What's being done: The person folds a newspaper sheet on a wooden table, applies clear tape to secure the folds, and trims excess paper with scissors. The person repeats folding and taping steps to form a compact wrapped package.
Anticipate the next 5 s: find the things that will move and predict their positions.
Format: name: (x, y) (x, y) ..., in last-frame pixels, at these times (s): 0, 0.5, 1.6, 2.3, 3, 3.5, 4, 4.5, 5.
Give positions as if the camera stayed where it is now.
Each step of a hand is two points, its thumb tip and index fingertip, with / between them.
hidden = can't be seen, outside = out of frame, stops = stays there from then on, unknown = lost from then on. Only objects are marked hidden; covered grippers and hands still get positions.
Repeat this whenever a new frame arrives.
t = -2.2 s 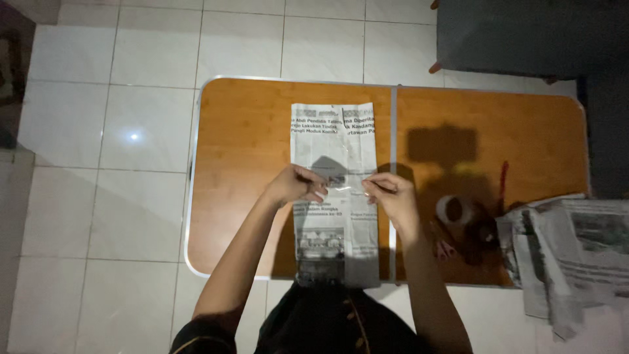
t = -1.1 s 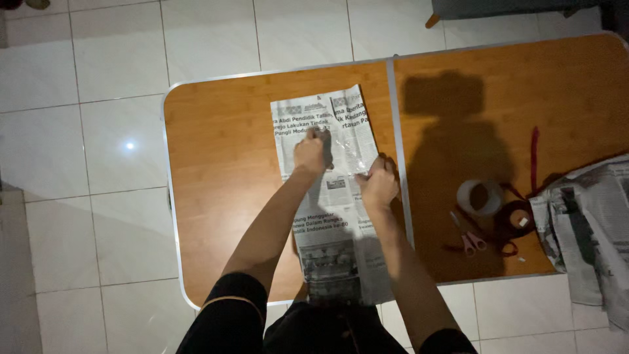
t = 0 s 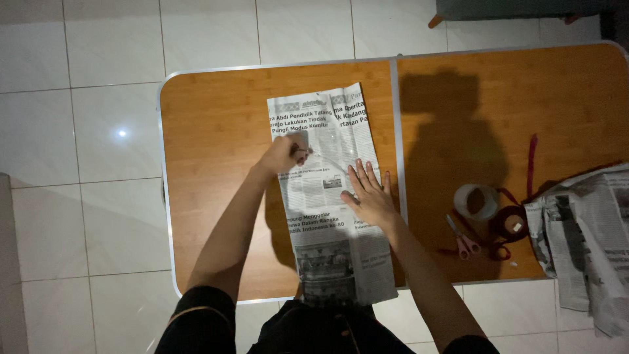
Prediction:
folded newspaper package: (329, 193) (329, 193) (329, 193) (329, 193) (336, 206) (331, 196) (327, 193) (328, 199) (325, 194)
strip of clear tape: (332, 155) (331, 155) hidden (447, 148) (445, 156) stops
left hand: (304, 156)/(304, 157) (314, 155)/(313, 152) (326, 170)/(318, 136) (257, 244)/(242, 226) (332, 164)/(308, 143) (316, 152)/(303, 132) (262, 114)/(242, 96) (307, 202)/(277, 187) (308, 202)/(278, 189)
right hand: (343, 194)/(350, 167) (329, 176)/(344, 152) (503, 156)/(517, 159) (447, 173)/(466, 167) (343, 152)/(337, 140) (319, 123)/(318, 96) (318, 124)/(319, 98) (307, 166)/(304, 130) (258, 142)/(243, 118)

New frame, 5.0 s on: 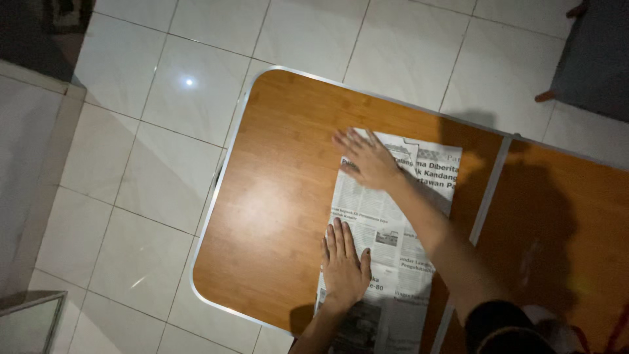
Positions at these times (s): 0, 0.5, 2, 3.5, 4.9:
left hand: (367, 249)/(341, 223) (387, 248)/(366, 219) (389, 185)/(395, 161) (366, 136)/(370, 131) (417, 163)/(425, 158)
right hand: (339, 167)/(335, 137) (360, 214)/(361, 180) (431, 177)/(473, 159) (423, 163)/(426, 145) (460, 176)/(461, 173)

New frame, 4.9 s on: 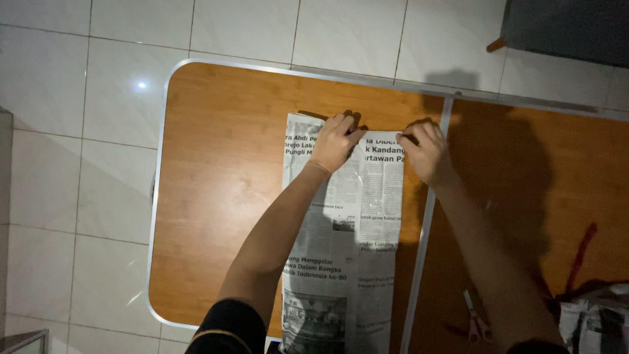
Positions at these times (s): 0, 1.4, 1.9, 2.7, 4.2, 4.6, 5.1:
folded newspaper package: (341, 237) (341, 232) (333, 235) (313, 236) (313, 230) stops
left hand: (356, 138)/(363, 131) (304, 235)/(276, 216) (291, 252)/(278, 248) (341, 158)/(370, 131) (325, 115)/(336, 95) (306, 108)/(317, 109) (308, 110)/(317, 104)
right hand: (401, 144)/(401, 140) (351, 145)/(358, 115) (356, 239)/(401, 226) (460, 313)/(475, 317) (366, 153)/(387, 125) (372, 149)/(379, 141) (363, 155)/(379, 138)

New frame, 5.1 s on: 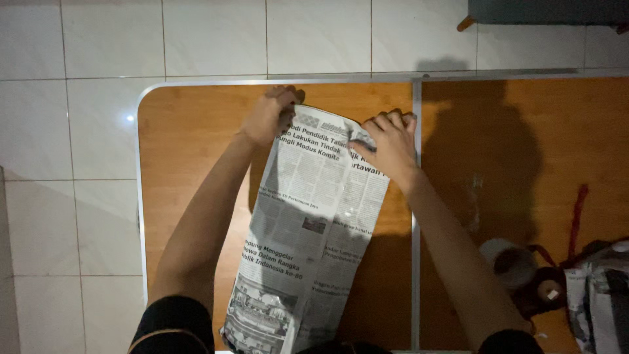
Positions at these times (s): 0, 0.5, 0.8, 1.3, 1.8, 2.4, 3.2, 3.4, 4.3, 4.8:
pink-handled scissors: (483, 297) (483, 297) (483, 297) (483, 297) (483, 297) (483, 297) (483, 297) (479, 311) (351, 157) (344, 157)
left hand: (291, 113)/(299, 105) (287, 112)/(296, 107) (294, 121)/(302, 116) (318, 143)/(321, 114) (336, 149)/(331, 114) (342, 153)/(338, 119) (366, 164)/(370, 133) (389, 177)/(376, 132) (285, 246)/(248, 240) (237, 292)/(233, 314)
right hand: (351, 151)/(365, 131) (355, 139)/(362, 132) (366, 149)/(362, 144) (368, 154)/(359, 139) (339, 152)/(342, 116) (363, 164)/(393, 137) (469, 310)/(483, 301) (467, 302)/(478, 301) (352, 156)/(344, 131) (348, 160)/(345, 134)

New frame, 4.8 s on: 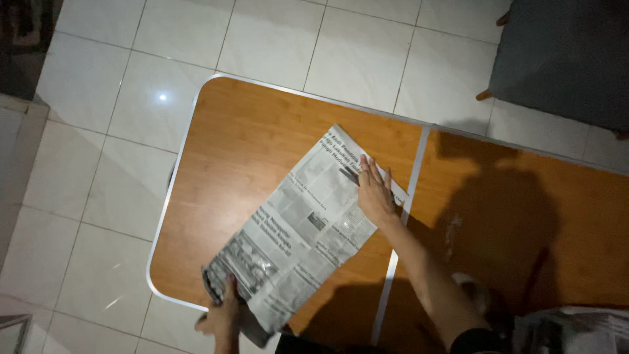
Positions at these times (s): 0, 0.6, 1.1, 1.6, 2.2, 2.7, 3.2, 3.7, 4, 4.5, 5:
folded newspaper package: (306, 232) (274, 207) (273, 212) (272, 213) (282, 214) (278, 210) (279, 207) (283, 209) (281, 205) (281, 208) (281, 211)
pink-handled scissors: (359, 182) (350, 223) (343, 236) (348, 252) (350, 319) (391, 286) (388, 286) (367, 326) (372, 323) (361, 327) (378, 341)
left hand: (230, 280)/(219, 302) (244, 185)/(237, 165) (271, 195)/(266, 169) (377, 224)/(389, 207) (387, 224)/(399, 202) (342, 281)/(344, 288) (359, 271)/(356, 273) (360, 273)/(363, 272) (361, 275)/(361, 272) stops
right hand: (361, 185)/(364, 163) (349, 230)/(359, 225) (344, 240)/(355, 233) (347, 245)/(358, 242) (343, 303)/(356, 301) (363, 276)/(383, 278) (376, 279)/(379, 279) (353, 338)/(360, 307) (354, 331)/(365, 303) (353, 334)/(351, 319) (396, 353)/(351, 337)

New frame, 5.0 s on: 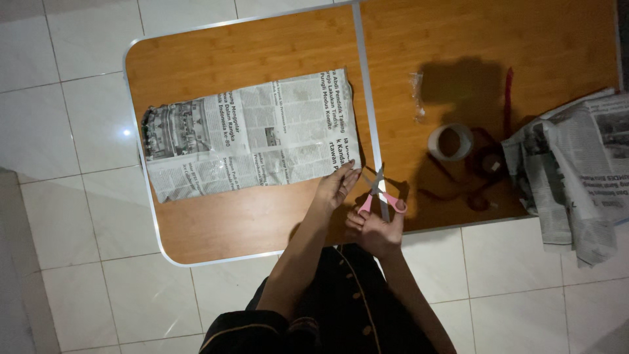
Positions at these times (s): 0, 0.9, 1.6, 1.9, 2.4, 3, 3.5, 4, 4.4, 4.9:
pink-handled scissors: (377, 192) (371, 184) (362, 185) (360, 184) (363, 177) (363, 173) (377, 185) (380, 192) (374, 191) (364, 162)
left hand: (352, 164)/(351, 163) (351, 166)/(352, 166) (353, 167)/(353, 171) (353, 168)/(353, 172) (353, 170)/(357, 181) (352, 170)/(358, 179) (348, 159)/(350, 158) (346, 177)/(358, 156) (350, 156)/(358, 151) (344, 157)/(346, 154)
right hand: (403, 204)/(361, 215) (393, 192)/(359, 200) (370, 196)/(357, 207) (365, 199)/(357, 207) (368, 185)/(360, 198) (367, 181)/(362, 194) (392, 192)/(371, 204) (373, 208)/(389, 212) (366, 214)/(389, 211) (356, 182)/(377, 172)

